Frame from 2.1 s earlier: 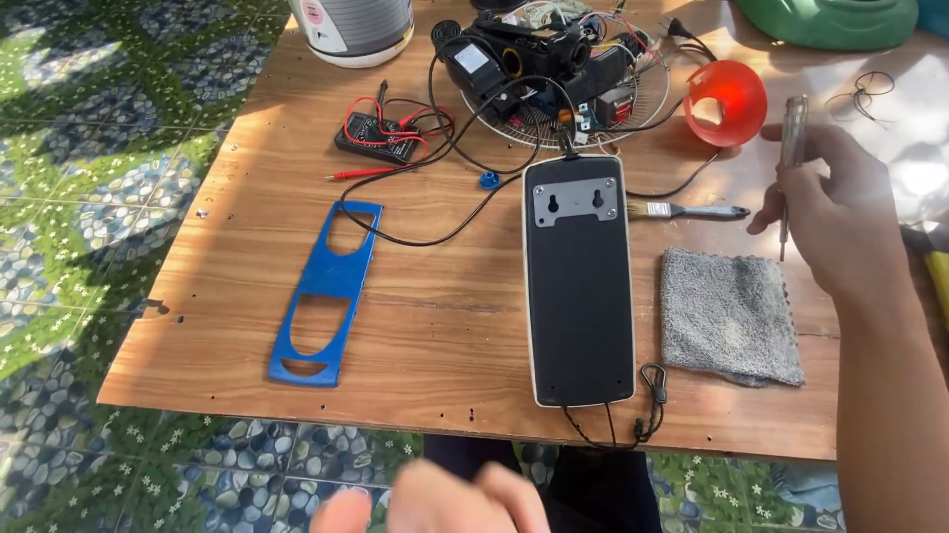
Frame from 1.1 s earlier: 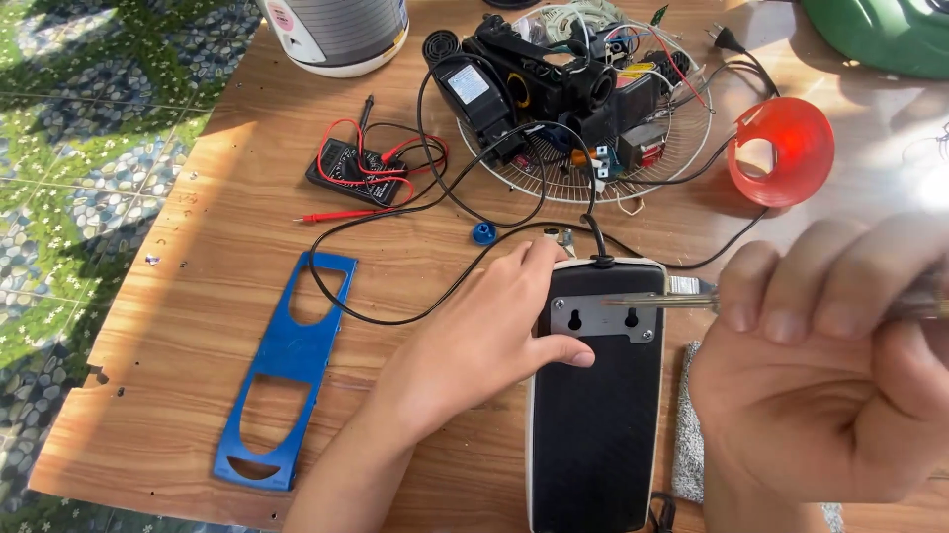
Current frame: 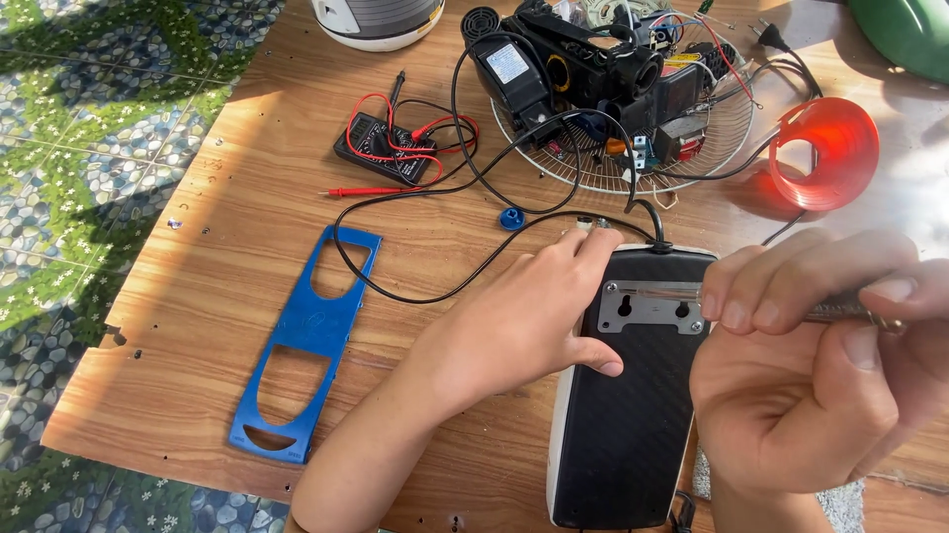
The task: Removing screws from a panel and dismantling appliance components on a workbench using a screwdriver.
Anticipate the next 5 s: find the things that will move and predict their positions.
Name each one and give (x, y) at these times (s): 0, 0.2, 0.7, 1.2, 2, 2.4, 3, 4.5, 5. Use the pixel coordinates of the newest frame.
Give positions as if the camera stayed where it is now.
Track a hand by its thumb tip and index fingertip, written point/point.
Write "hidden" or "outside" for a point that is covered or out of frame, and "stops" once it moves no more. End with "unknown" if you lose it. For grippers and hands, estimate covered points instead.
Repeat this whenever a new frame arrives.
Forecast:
clear-handled screwdriver with brass cap: (793, 309) (793, 303) (711, 373) (709, 385) (684, 304) (685, 349) (681, 351) (683, 346) (690, 355)
black and white appliance panel with metal bracket: (626, 388) (626, 387) (603, 396) (598, 389) (626, 387) (624, 388) (626, 393) (636, 401) (646, 409)
left hand: (615, 381)/(611, 272) (614, 382)/(613, 271) (610, 381)/(602, 267) (613, 379)/(594, 280) (608, 377)/(590, 273) (602, 380)/(589, 269) (606, 384)/(601, 269) (611, 391)/(609, 261) (623, 313)/(661, 308)
right hand: (846, 326)/(867, 293) (835, 317)/(864, 287) (702, 368)/(755, 375) (727, 442)/(677, 366) (655, 299)/(674, 259) (658, 353)/(667, 314) (645, 356)/(673, 313) (651, 363)/(680, 331) (677, 349)/(651, 322)

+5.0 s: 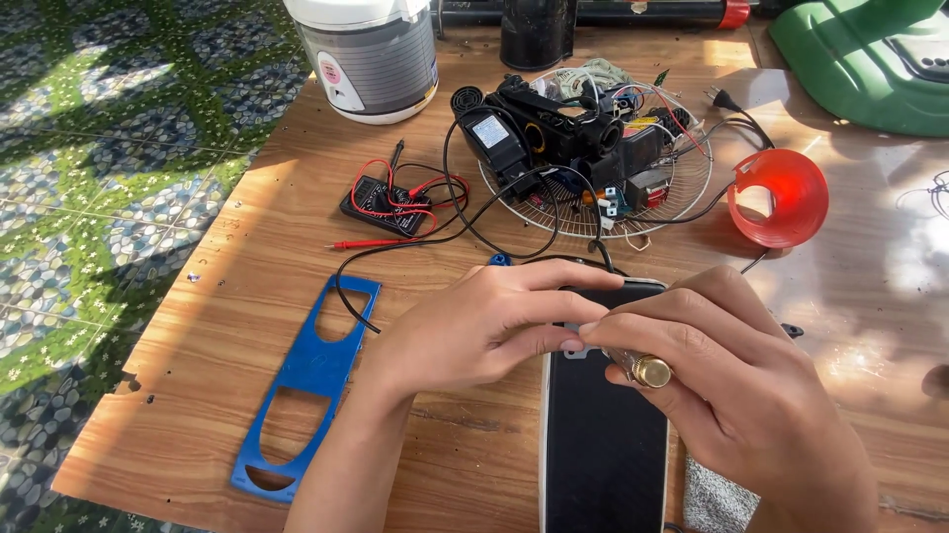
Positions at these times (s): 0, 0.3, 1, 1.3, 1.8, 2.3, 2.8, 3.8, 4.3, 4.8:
clear-handled screwdriver with brass cap: (629, 360) (637, 348) (623, 330) (624, 336) (622, 350) (627, 348) (629, 346) (644, 343) (630, 325) (627, 327)
black and white appliance panel with metal bracket: (605, 417) (601, 420) (596, 410) (594, 413) (592, 415) (599, 422) (624, 429) (622, 421) (606, 415) (602, 410)
left hand: (576, 329)/(610, 325) (582, 326)/(595, 324) (586, 329)/(590, 319) (595, 335)/(570, 319) (587, 324)/(575, 334) (589, 328)/(600, 318) (596, 331)/(595, 330) (604, 326)/(599, 330) (601, 334)/(597, 319) (581, 323)/(601, 317)
right hand: (619, 356)/(594, 332) (634, 355)/(615, 300) (614, 343)/(657, 305) (597, 375)/(645, 302) (599, 369)/(609, 317) (604, 359)/(590, 319) (599, 356)/(621, 323) (608, 358)/(658, 300) (626, 336)/(640, 287) (630, 333)/(624, 298)

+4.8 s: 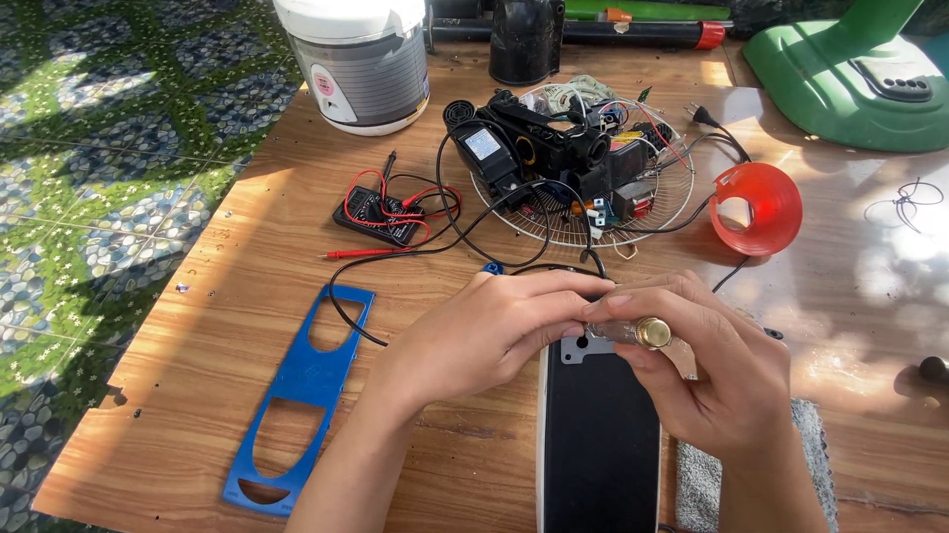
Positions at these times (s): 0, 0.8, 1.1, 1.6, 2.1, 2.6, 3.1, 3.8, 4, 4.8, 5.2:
clear-handled screwdriver with brass cap: (623, 332) (601, 358) (616, 358) (627, 327) (617, 323) (642, 330) (637, 331) (624, 350) (614, 359) (597, 370) (612, 360)
black and white appliance panel with metal bracket: (599, 413) (596, 424) (594, 424) (593, 428) (597, 422) (598, 421) (599, 422) (596, 423) (589, 430) (589, 436) (591, 438)
left hand: (577, 329)/(596, 323) (597, 336)/(588, 323) (592, 342)/(576, 327) (571, 332)/(591, 317) (570, 320)/(589, 315) (553, 321)/(597, 306) (558, 324)/(595, 308) (566, 326)/(599, 314) (569, 339)/(598, 332) (576, 342)/(549, 337) (570, 337)/(545, 340)
right hand: (626, 338)/(619, 305) (586, 365)/(620, 330) (627, 369)/(593, 326) (605, 335)/(601, 304) (605, 332)/(614, 297) (632, 338)/(672, 304) (626, 342)/(661, 305) (615, 357)/(624, 329) (607, 364)/(605, 339) (582, 377)/(572, 345) (581, 363)/(626, 339)

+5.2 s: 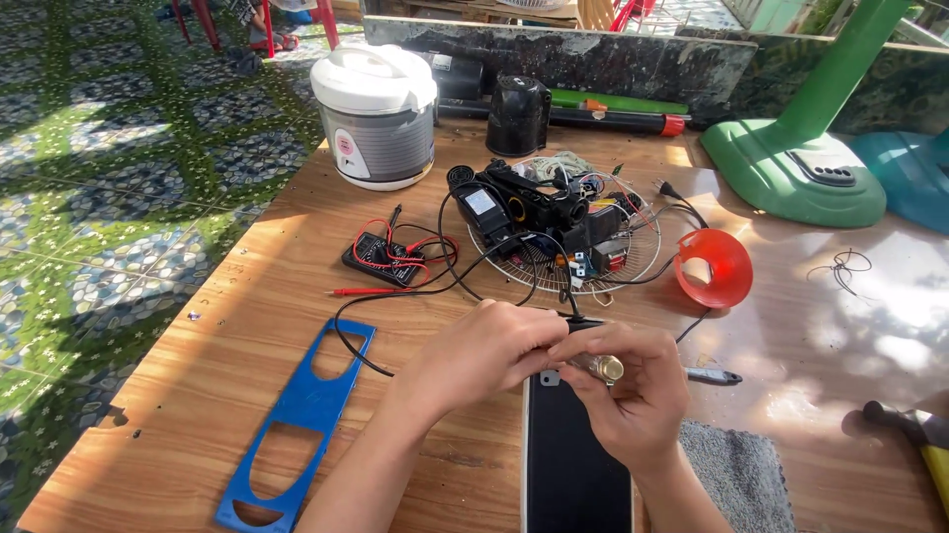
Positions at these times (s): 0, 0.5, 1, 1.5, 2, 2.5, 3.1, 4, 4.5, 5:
clear-handled screwdriver with brass cap: (592, 364) (585, 360) (593, 357) (592, 366) (599, 367) (587, 364) (610, 351) (631, 344) (629, 346) (609, 370)
black and white appliance panel with metal bracket: (575, 441) (577, 446) (577, 440) (578, 432) (588, 437) (589, 447) (584, 416) (579, 413) stops
left hand: (557, 354)/(536, 356) (569, 358)/(559, 358) (561, 352)/(554, 353) (561, 349)/(551, 357) (557, 356)/(546, 358) (554, 349)/(526, 356) (573, 348)/(557, 345) (570, 343)/(578, 344) (573, 344)/(570, 343) (563, 342)/(557, 347)
right hand: (567, 368)/(602, 346) (577, 372)/(566, 337) (588, 359)/(566, 341) (582, 369)/(560, 350) (581, 371)/(585, 347) (559, 362)/(589, 341) (589, 357)/(626, 329) (596, 352)/(646, 328) (593, 346)/(659, 320) (591, 355)/(571, 350)

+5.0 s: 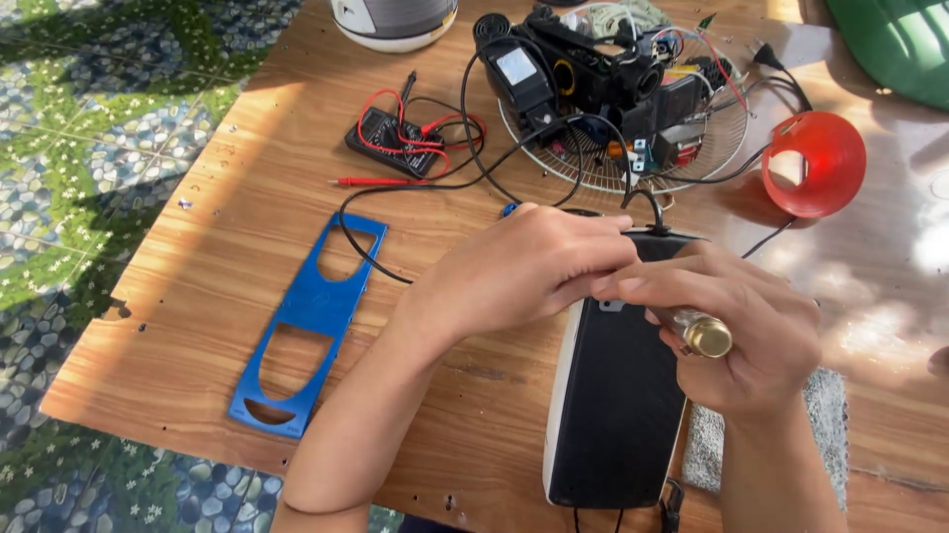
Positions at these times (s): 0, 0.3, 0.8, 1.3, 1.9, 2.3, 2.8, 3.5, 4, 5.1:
clear-handled screwdriver with brass cap: (685, 324) (714, 311) (707, 317) (720, 298) (717, 307) (683, 313) (732, 301) (696, 292) (708, 292) (706, 285)
left hand: (616, 274)/(608, 281) (634, 286)/(615, 283) (613, 279)/(656, 269) (614, 277)/(647, 268) (622, 279)/(621, 274) (623, 272)/(636, 266) (632, 284)/(631, 276) (632, 281)/(617, 270) (634, 285)/(619, 282) (629, 285)/(624, 275)
right hand: (662, 303)/(631, 291) (655, 309)/(721, 282) (674, 292)/(646, 275) (696, 303)/(709, 277) (661, 292)/(733, 282) (648, 308)/(638, 262) (690, 301)/(732, 245) (678, 292)/(732, 278) (677, 314)/(762, 252) (669, 289)/(675, 255)

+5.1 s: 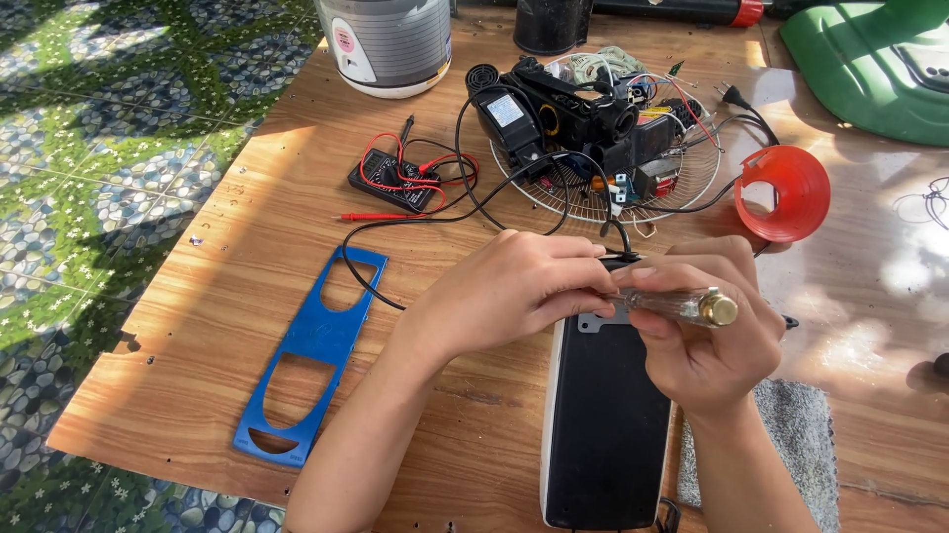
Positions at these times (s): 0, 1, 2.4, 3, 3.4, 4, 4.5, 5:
clear-handled screwdriver with brass cap: (673, 303) (664, 329) (646, 333) (651, 333) (654, 336) (650, 315) (635, 307) (635, 306)
left hand: (608, 307)/(604, 298) (600, 302)/(605, 307) (585, 301)/(623, 298) (589, 294)/(574, 304) (591, 306)/(583, 307) (593, 307)/(574, 307) (600, 304)/(555, 304) (598, 307)/(563, 303)
right hand: (641, 307)/(646, 278) (630, 328)/(619, 295) (612, 328)/(602, 322) (609, 337)/(606, 305) (599, 317)/(631, 305) (601, 306)/(660, 280) (622, 312)/(589, 288) (606, 314)/(602, 283)

